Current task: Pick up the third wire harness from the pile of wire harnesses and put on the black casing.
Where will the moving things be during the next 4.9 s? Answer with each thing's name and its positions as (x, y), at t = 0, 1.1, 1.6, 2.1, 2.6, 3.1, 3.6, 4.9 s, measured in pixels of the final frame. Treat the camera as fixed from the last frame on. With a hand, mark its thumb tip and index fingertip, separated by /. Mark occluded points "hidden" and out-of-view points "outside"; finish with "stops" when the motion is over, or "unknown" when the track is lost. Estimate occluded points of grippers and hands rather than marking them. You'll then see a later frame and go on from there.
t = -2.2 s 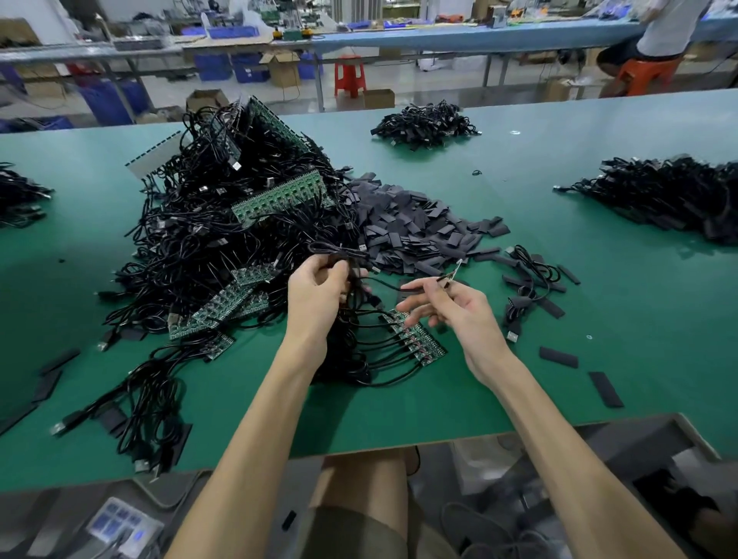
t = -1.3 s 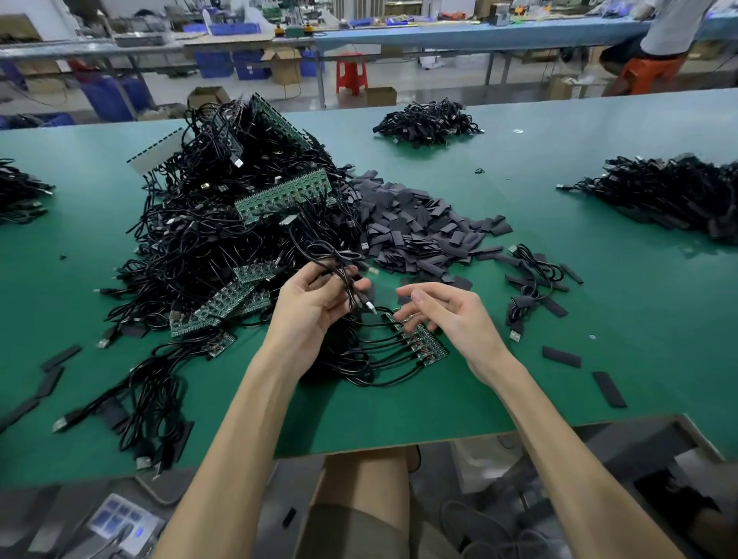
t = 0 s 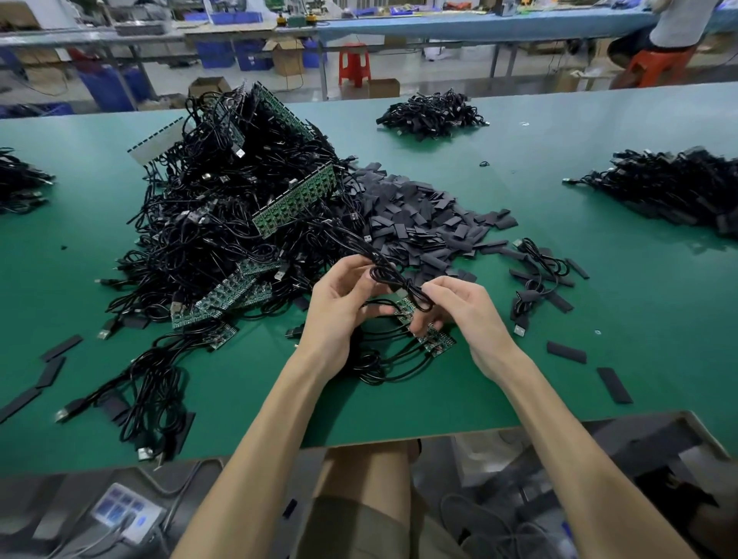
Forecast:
black USB wire harness with small circuit board: (398, 282) (424, 262) (387, 288) (368, 309) (383, 342) (353, 361) stops
green circuit board strip with attached black cables: (423, 324) (423, 324) (423, 324) (423, 324) (407, 334) (375, 345) stops
left hand: (375, 273)/(380, 266) (306, 250)/(280, 241) (370, 224)/(392, 238) (369, 239)/(388, 247) (401, 293)/(401, 311) (410, 286)/(399, 305) (406, 294)/(411, 291) (400, 294)/(407, 285)
right hand: (424, 286)/(419, 305) (439, 272)/(431, 279) (410, 303)/(410, 306) (422, 278)/(410, 290) (426, 293)/(438, 269) (454, 288)/(440, 278) (440, 288)/(430, 277) (429, 284)/(429, 279)

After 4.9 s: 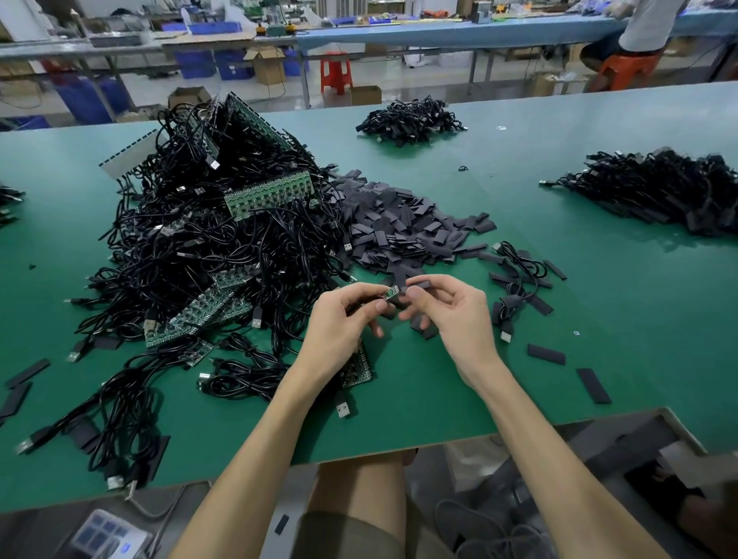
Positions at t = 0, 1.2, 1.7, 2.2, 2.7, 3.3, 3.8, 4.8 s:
flat black casing sleeve: (415, 288) (412, 293) (408, 294) (408, 293) (408, 295) (405, 301) (403, 304) (405, 308)
left hand: (381, 302)/(387, 293) (370, 303)/(382, 298) (383, 306)/(388, 301) (391, 303)/(391, 295) (391, 304)/(383, 306) (385, 303)/(382, 305) (377, 304)/(381, 306) (380, 312)/(385, 310)
right hand: (409, 292)/(408, 286) (405, 297)/(403, 292) (401, 299)/(400, 292) (401, 295)/(399, 295) (400, 298)/(399, 295) (394, 304)/(394, 302) (392, 305)/(390, 309) (390, 313)/(391, 308)

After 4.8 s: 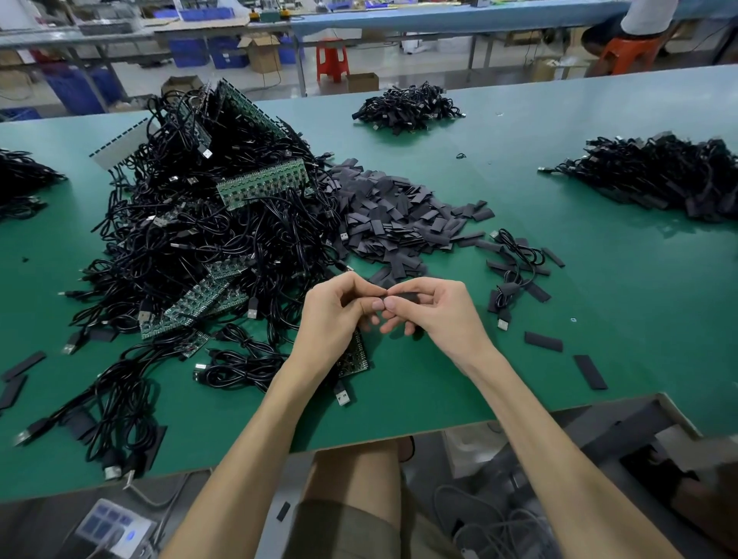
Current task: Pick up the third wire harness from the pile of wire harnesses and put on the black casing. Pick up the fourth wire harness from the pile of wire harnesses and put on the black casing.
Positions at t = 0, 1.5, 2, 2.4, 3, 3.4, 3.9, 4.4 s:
black USB wire harness with small circuit board: (337, 364) (334, 365) (331, 368) (335, 369) (399, 312) (496, 276) (492, 288) (492, 288)
flat black casing sleeve: (400, 296) (398, 298) (396, 301) (393, 293) (408, 264) (498, 237) (496, 249) (496, 249)
left hand: (376, 301)/(380, 299) (377, 304)/(375, 302) (366, 303)/(371, 301) (375, 296)/(374, 294) (403, 277)/(412, 281) (504, 234)/(493, 244) (371, 283)/(382, 278) (347, 341)/(344, 307)
right hand: (386, 302)/(386, 297) (385, 302)/(386, 295) (385, 308)/(385, 298) (393, 292)/(385, 292) (430, 266)/(418, 267) (417, 293)/(407, 295) (405, 282)/(396, 287) (401, 283)/(393, 287)

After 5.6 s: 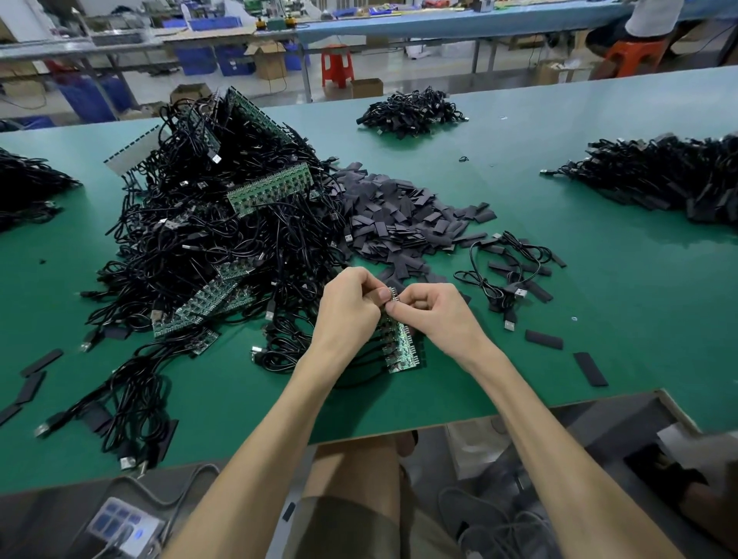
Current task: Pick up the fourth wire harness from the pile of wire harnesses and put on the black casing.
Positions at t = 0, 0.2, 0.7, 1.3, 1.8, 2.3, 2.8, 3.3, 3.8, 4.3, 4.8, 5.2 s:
black USB wire harness with small circuit board: (371, 317) (372, 317) (375, 317) (400, 308) (412, 353) (406, 366) (372, 386) stops
flat black casing sleeve: hidden hidden hidden hidden hidden hidden (415, 305) (412, 287) (413, 282) (408, 290) (409, 291) (413, 297)
green circuit board strip with attached black cables: (399, 339) (400, 339) (401, 338) (398, 337) (386, 342) (377, 347) (347, 366) stops
left hand: (378, 289)/(381, 298) (375, 291)/(380, 298) (377, 288)/(381, 295) (385, 186)/(395, 207) (374, 240)/(386, 250) (389, 264)/(391, 283) (375, 292)/(373, 296) (380, 307)/(379, 295) stops
right hand: (386, 305)/(396, 318) (387, 307)/(399, 320) (389, 304)/(405, 318) (383, 310)/(385, 298) (387, 311)/(388, 295) (381, 315)/(388, 298) (388, 314)/(395, 283) (401, 296)/(406, 275) (405, 286)/(406, 275) (388, 299)/(411, 285) (396, 295)/(402, 280) (401, 292)/(392, 289)

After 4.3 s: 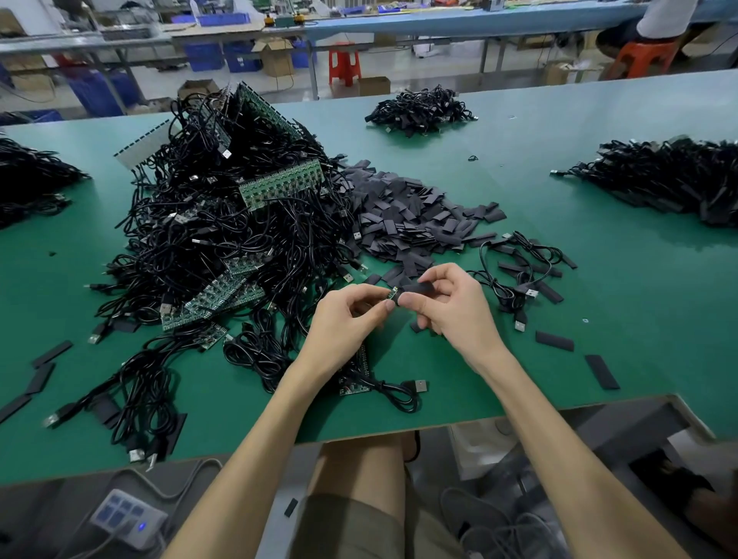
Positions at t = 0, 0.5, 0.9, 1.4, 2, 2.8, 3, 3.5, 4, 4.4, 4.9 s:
right hand: (398, 298)/(421, 285) (406, 295)/(412, 279) (410, 292)/(401, 288) (413, 295)/(408, 287) (406, 297)/(405, 291) (410, 297)/(405, 292) (406, 301)/(402, 295) (401, 304)/(400, 294) (395, 308)/(401, 301) (403, 301)/(405, 291) (403, 301)/(405, 294)

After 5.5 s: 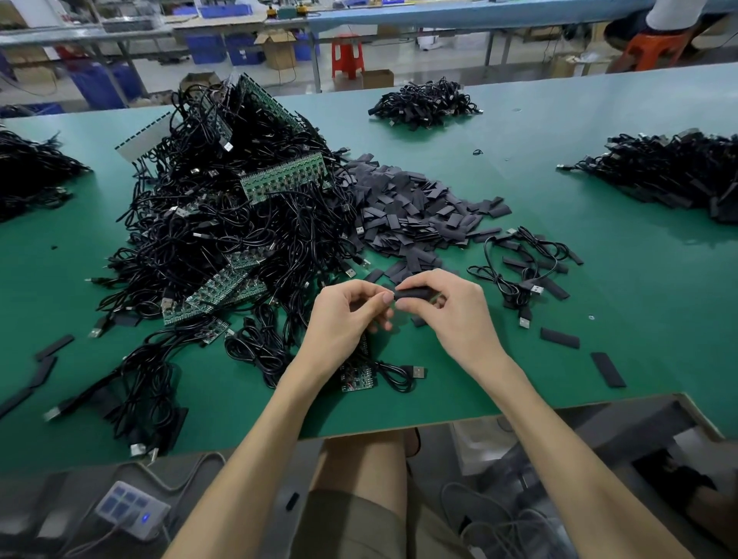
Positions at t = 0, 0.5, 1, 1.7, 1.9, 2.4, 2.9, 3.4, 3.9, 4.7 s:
black USB wire harness with small circuit board: (379, 369) (380, 371) (379, 371) (379, 369) (380, 369) (381, 369) (380, 367) (380, 368) (399, 353) (486, 255)
flat black casing sleeve: (414, 294) (414, 294) (414, 294) (410, 296) (410, 298) (410, 301) (410, 298) (409, 299) (444, 269) (502, 207)
left hand: (389, 293)/(391, 301) (389, 296)/(392, 302) (390, 295)/(392, 302) (388, 299)/(384, 294) (387, 301)/(380, 295) (384, 303)/(383, 297) (384, 300)/(383, 296) (383, 301)/(383, 298) (405, 300)/(405, 295) (506, 215)/(511, 226)
right hand: (396, 305)/(397, 290) (396, 304)/(399, 290) (397, 304)/(397, 289) (392, 308)/(395, 293) (392, 310)/(394, 296) (392, 313)/(394, 298) (392, 309)/(394, 295) (394, 309)/(393, 296) (432, 270)/(431, 267) (426, 276)/(420, 284)

